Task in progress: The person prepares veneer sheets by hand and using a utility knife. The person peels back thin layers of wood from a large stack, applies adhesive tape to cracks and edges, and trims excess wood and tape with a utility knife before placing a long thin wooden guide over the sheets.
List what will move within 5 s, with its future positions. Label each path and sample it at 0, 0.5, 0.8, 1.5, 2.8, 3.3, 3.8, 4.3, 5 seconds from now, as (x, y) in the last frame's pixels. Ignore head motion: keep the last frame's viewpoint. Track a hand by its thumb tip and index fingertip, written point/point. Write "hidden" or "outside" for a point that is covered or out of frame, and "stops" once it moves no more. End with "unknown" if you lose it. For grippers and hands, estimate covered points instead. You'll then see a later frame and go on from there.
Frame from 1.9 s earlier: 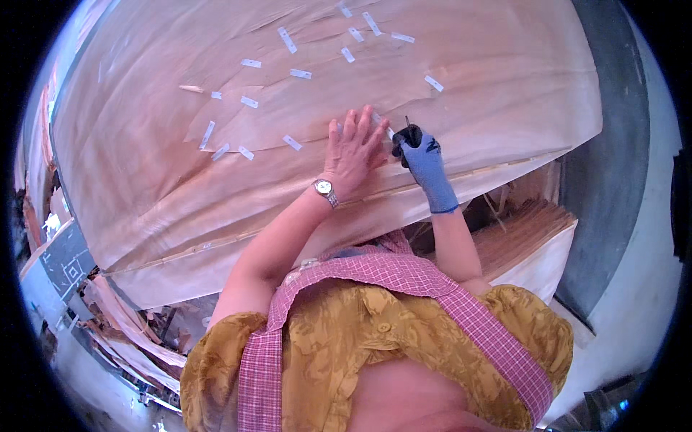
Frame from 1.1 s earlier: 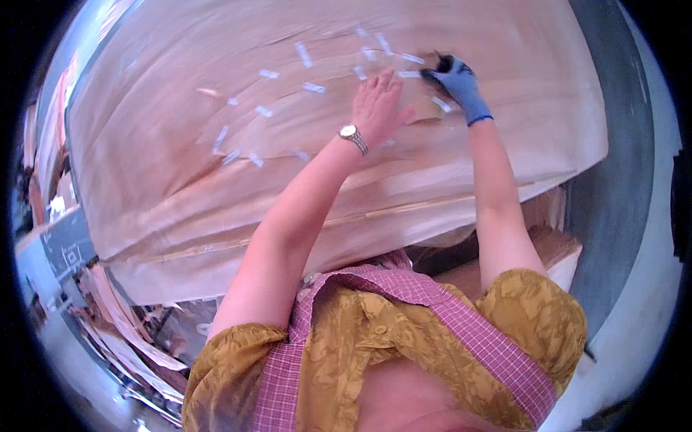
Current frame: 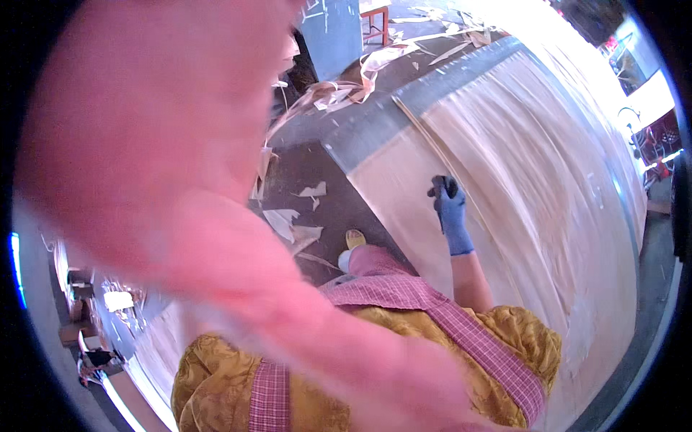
large taped veneer sheet: (519, 205) (519, 205) (519, 205) (519, 205) (495, 269) (498, 266) (503, 270) (408, 363) outside
utility knife: (441, 205) (398, 116) (405, 114) (416, 111) hidden hidden (392, 119) (215, 218) (118, 320)
right hand: (438, 182)/(435, 188) (404, 103)/(401, 107) (387, 101)/(386, 99) (421, 108)/(426, 122) (417, 122)/(417, 131) (417, 103)/(418, 126) (413, 137)/(413, 137) (212, 261)/(213, 251) (121, 349)/(122, 345)

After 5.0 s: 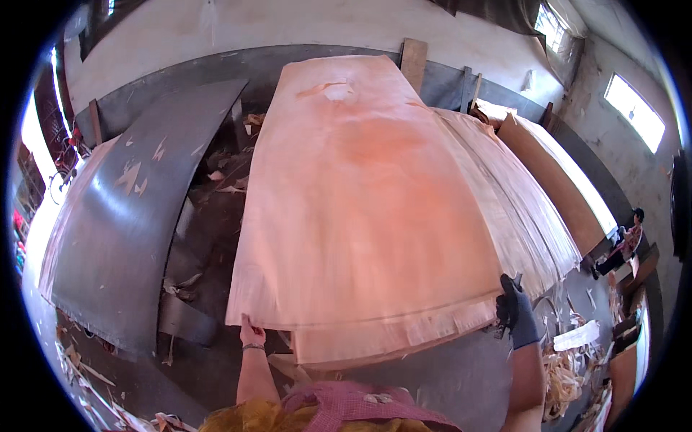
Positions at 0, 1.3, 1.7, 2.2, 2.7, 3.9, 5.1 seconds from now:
large taped veneer sheet: (357, 184) (420, 183) (409, 190) (401, 229) (401, 239) (412, 243) (422, 248)
left hand: (240, 311)/(248, 317) (303, 330)/(307, 335) (304, 334)/(307, 339) (326, 352)/(327, 355) (332, 354)/(332, 357) (341, 320)/(343, 326) (319, 356)/(324, 360)
right hand: (505, 277)/(505, 284) (514, 283)/(513, 280) (504, 290)/(505, 287) (497, 303)/(498, 297) (499, 306)/(502, 297) (500, 306)/(500, 300) (495, 311)/(498, 306)

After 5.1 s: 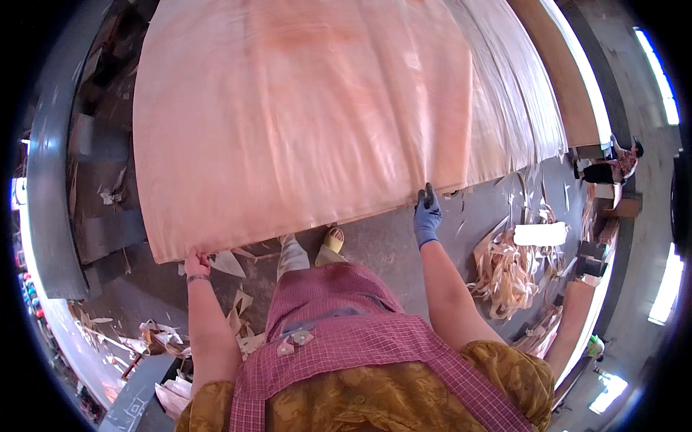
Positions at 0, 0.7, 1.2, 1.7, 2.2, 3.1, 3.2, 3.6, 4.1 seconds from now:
large taped veneer sheet: (303, 86) (320, 49) (297, 38) stops
long thin wooden stick: hidden (438, 207) (511, 107) (453, 37) (441, 5) (426, 15) (425, 9) outside (291, 15)
small veneer scrap: outside outside outside outside outside (419, 9) (416, 16) (337, 46) (162, 269)
left hand: (192, 245)/(196, 250) (289, 219)/(280, 190) (283, 210)/(275, 184) (299, 158)/(290, 133) (385, 73)/(384, 57) (410, 22)/(408, 12) (415, 27)/(416, 19) (321, 61)/(318, 58) (176, 283)/(167, 286)
right hand: (420, 192)/(428, 184) (436, 215)/(437, 229) (497, 277)/(496, 285) (468, 170)/(467, 183) (471, 112)/(471, 123) (458, 122)/(460, 128) (458, 120)/(460, 127) (470, 139)/(474, 152) (373, 209)/(379, 220)

